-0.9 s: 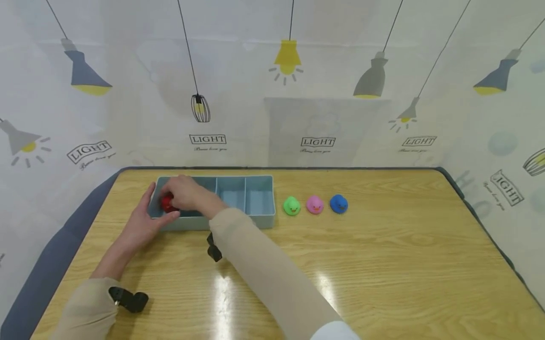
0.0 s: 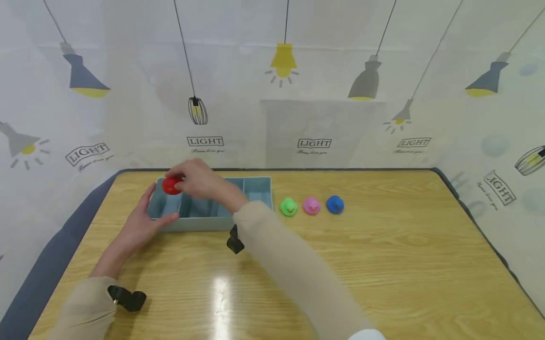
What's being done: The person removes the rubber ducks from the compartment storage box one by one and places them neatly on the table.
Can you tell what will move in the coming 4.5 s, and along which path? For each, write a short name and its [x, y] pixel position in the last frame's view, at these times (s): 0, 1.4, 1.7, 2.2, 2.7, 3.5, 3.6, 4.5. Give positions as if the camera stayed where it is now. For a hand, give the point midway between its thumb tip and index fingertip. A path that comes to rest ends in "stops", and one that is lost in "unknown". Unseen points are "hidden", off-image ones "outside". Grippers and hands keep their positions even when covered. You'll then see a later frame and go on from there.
red rubber duck: [172, 186] [281, 176] [309, 171] [347, 178] [358, 192] [359, 204] stops
right hand: [177, 181] [283, 174] [311, 171] [348, 177] [359, 189] [360, 200] stops

